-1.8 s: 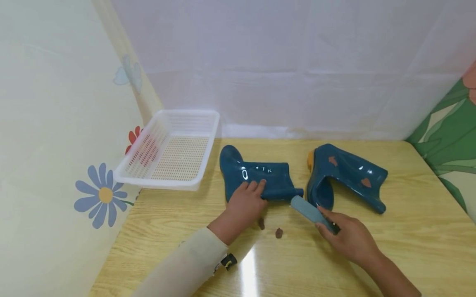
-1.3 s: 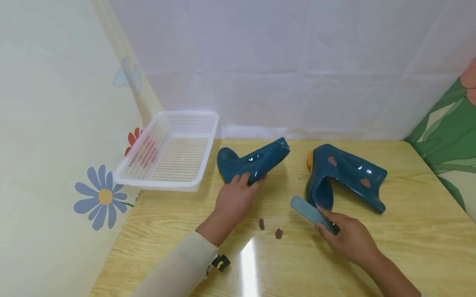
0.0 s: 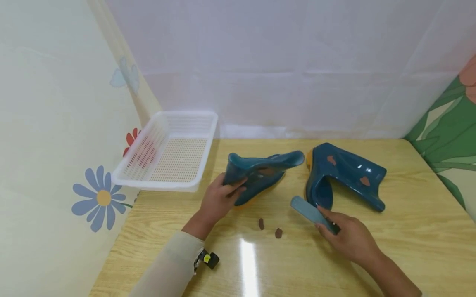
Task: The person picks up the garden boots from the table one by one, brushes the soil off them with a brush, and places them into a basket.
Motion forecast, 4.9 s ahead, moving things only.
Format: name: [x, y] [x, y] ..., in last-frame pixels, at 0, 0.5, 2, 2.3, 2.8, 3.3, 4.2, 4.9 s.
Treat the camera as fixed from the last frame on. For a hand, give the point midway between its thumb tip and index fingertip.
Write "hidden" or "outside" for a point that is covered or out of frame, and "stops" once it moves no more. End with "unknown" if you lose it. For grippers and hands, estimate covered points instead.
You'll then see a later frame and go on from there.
dark teal rubber boot: [256, 177] [247, 169] stops
light blue brush: [312, 213] hidden [313, 213] [310, 211] [289, 197] [271, 186] [269, 193] [269, 193]
large brown soil clump: [266, 172] [248, 154] [246, 152] [248, 151] [248, 152] stops
left hand: [237, 185] [230, 177] [229, 177] [230, 175] [230, 177] stops

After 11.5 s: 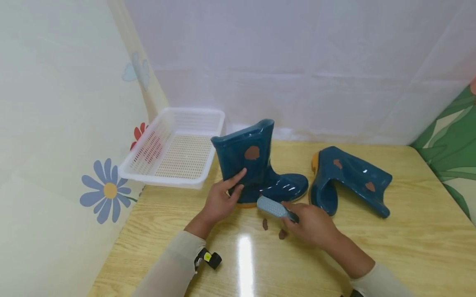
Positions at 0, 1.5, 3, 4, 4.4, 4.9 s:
dark teal rubber boot: [252, 167] [253, 167] [254, 167] [254, 171] [255, 176] [255, 177]
light blue brush: [276, 209] [277, 210] [286, 194] [287, 189] [283, 182] [272, 175]
large brown soil clump: [252, 153] [253, 153] [252, 152] [255, 162] [256, 168] [253, 171]
right hand: [274, 210] [276, 211] [284, 199] [285, 195] [283, 188] [274, 181]

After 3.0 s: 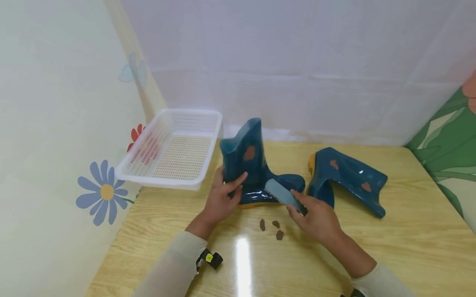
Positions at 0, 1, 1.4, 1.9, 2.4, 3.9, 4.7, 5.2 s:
light blue brush: [283, 195] [284, 190] [280, 182] [269, 175] [270, 179] [268, 174] [266, 178] [271, 175]
large brown soil clump: [249, 153] [252, 163] [254, 169] [251, 172] [248, 166] [250, 169] [249, 167] [248, 165]
left hand: [238, 182] [232, 177] [232, 176] [233, 177] [231, 174] stops
right hand: [281, 200] [282, 195] [280, 188] [271, 182] [269, 184] [268, 181] [266, 186] [270, 181]

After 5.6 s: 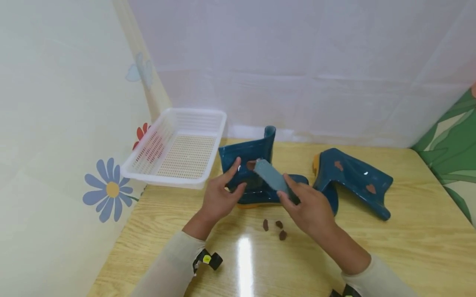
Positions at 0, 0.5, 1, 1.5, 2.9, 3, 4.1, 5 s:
light blue brush: [274, 178] [279, 173] [281, 173] [278, 177] [275, 181] [276, 176] [273, 180] [280, 192]
large brown soil clump: [251, 165] [254, 165] [254, 166] [253, 166] [252, 167] [252, 168] [251, 172] [261, 178]
right hand: [274, 185] [276, 180] [279, 181] [278, 184] [275, 188] [274, 184] [273, 186] [278, 196]

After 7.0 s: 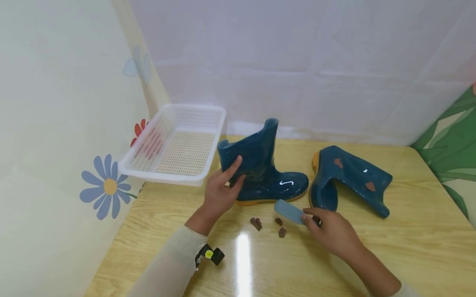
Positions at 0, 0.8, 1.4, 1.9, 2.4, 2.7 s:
dark teal rubber boot: [256, 168] [254, 168] [250, 162] [245, 153] [238, 141] [233, 135]
light blue brush: [294, 214] [301, 217] [305, 219] stops
left hand: [235, 168] [233, 167] [228, 159] [222, 148] [215, 135] [210, 129]
right hand: [293, 213] [302, 217] [305, 218] stops

